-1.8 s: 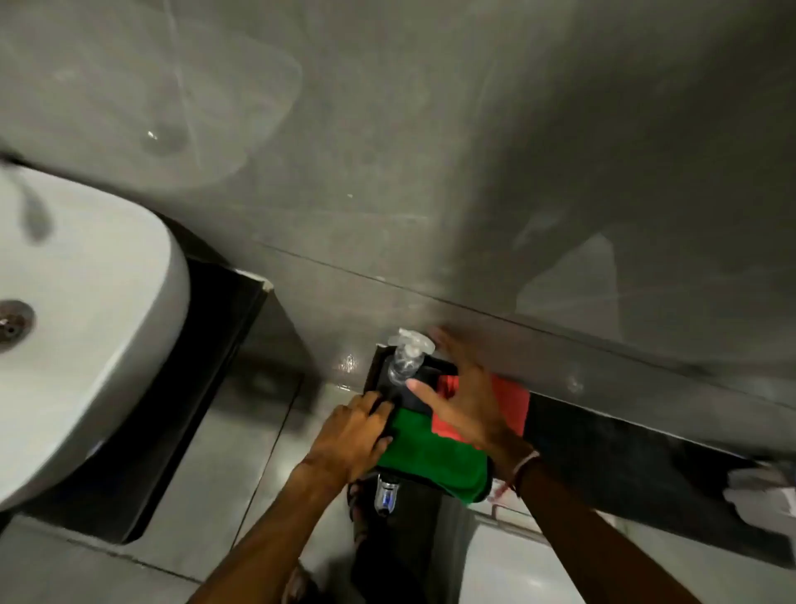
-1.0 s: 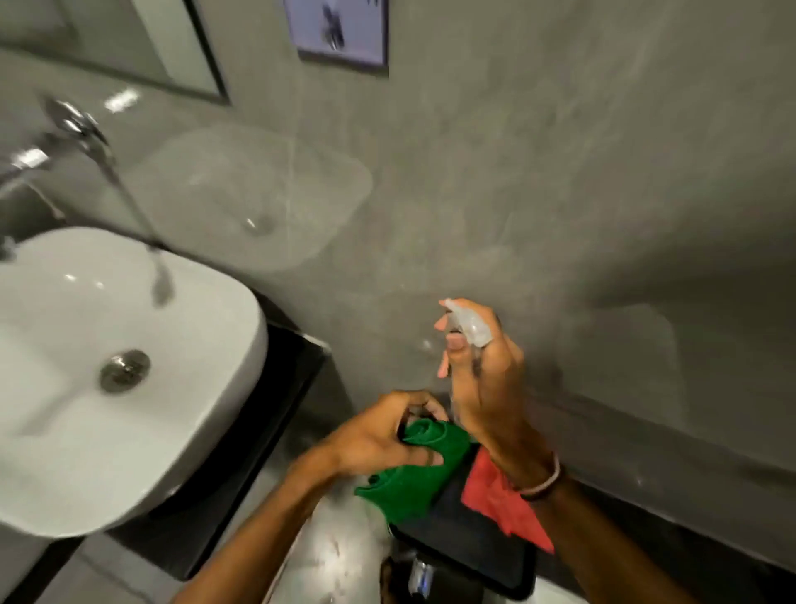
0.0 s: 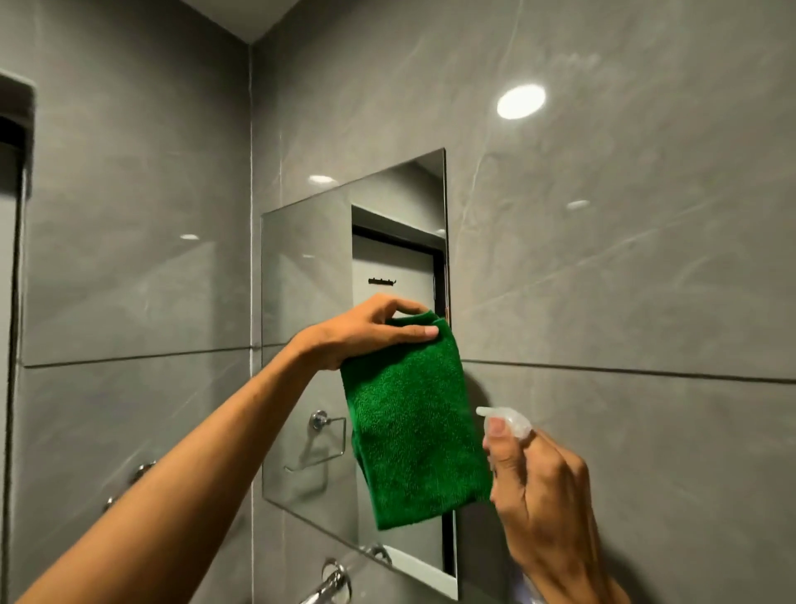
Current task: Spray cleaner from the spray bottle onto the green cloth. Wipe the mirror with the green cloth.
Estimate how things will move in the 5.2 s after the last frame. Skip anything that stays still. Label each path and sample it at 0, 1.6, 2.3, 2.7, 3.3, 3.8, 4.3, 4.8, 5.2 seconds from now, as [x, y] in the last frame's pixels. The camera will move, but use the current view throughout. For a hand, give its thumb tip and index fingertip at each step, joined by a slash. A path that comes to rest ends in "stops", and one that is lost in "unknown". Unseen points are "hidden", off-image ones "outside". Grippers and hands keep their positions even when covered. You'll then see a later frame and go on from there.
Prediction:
clear spray bottle: [512, 498] outside stops
green cloth: [413, 423] outside [327, 408] [369, 198] [288, 244] [344, 283] [309, 298] [316, 478] [412, 257]
left hand: [438, 332]/[444, 337] outside [270, 502]/[297, 466] [378, 165]/[341, 134] [298, 218]/[284, 197] [364, 254]/[337, 229] [327, 282]/[318, 256] [318, 454]/[295, 453] [450, 237]/[427, 203]
right hand: [506, 416]/[473, 425] outside [340, 340]/[361, 354] [476, 260]/[489, 225] [455, 243]/[456, 180] [454, 238]/[456, 184] [474, 263]/[473, 203] [452, 260]/[452, 210] [470, 272]/[476, 214]

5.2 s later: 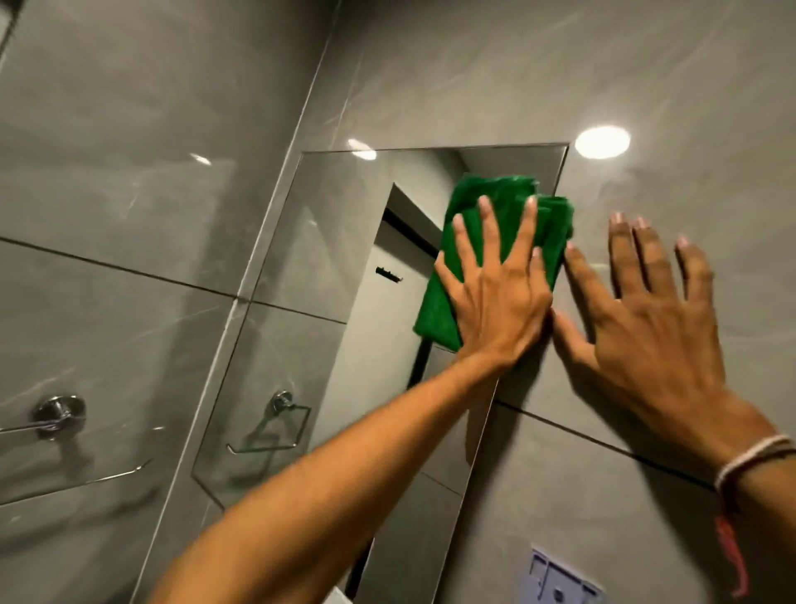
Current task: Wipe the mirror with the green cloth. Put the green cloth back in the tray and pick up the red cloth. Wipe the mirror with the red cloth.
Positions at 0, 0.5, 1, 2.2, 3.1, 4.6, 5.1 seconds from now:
green cloth: [491, 262] [306, 537] [473, 374] outside hidden hidden hidden
red cloth: hidden hidden hidden hidden hidden [402, 565] [515, 208]
left hand: [541, 254]/[525, 204] [329, 513]/[297, 479] [497, 337]/[449, 300] outside unknown
right hand: [555, 305]/[582, 237] [531, 320]/[551, 255] [633, 284]/[688, 182] outside unknown

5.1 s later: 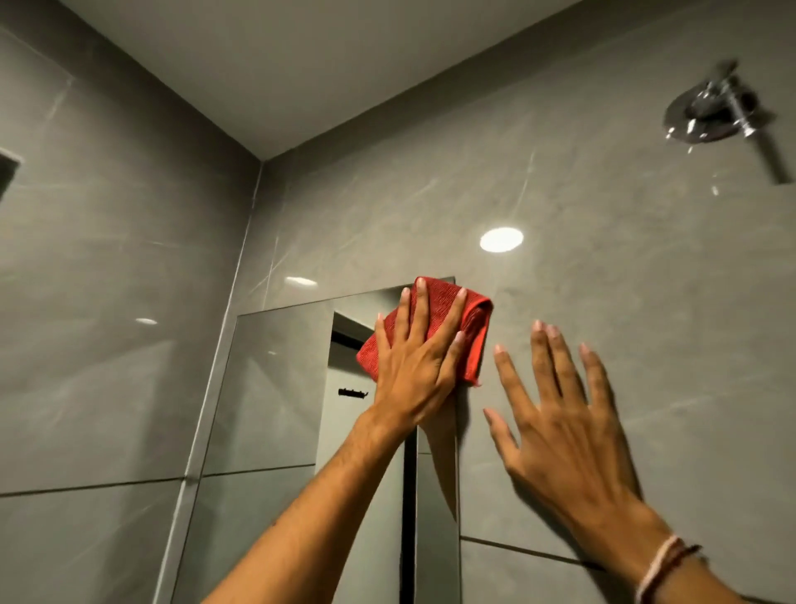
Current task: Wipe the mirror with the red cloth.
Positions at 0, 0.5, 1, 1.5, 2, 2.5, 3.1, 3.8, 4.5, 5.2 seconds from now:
red cloth: [429, 334] [276, 349] [316, 401] [364, 376] outside [418, 339] outside [449, 316] outside outside
left hand: [462, 335]/[458, 289] [284, 343]/[279, 319] [326, 375]/[302, 352] [382, 386]/[383, 346] [212, 582]/[191, 576] [445, 345]/[437, 307] outside [476, 312]/[450, 273] outside outside
right hand: [493, 415]/[514, 352] [466, 408]/[478, 334] [397, 435]/[402, 367] [472, 413]/[479, 348] unknown

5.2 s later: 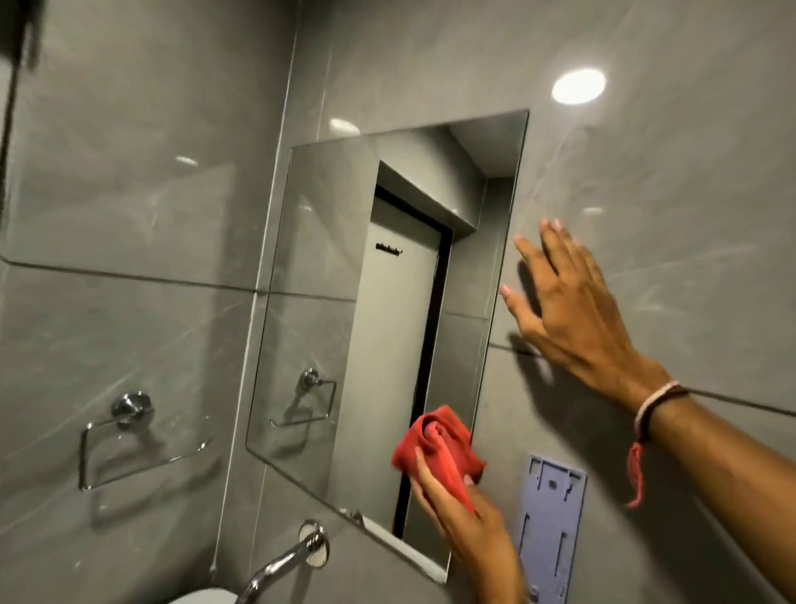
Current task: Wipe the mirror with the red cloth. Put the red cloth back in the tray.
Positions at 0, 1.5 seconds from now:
red cloth: [439, 458] outside
left hand: [471, 480]/[424, 438] outside
right hand: [503, 290]/[519, 238] outside

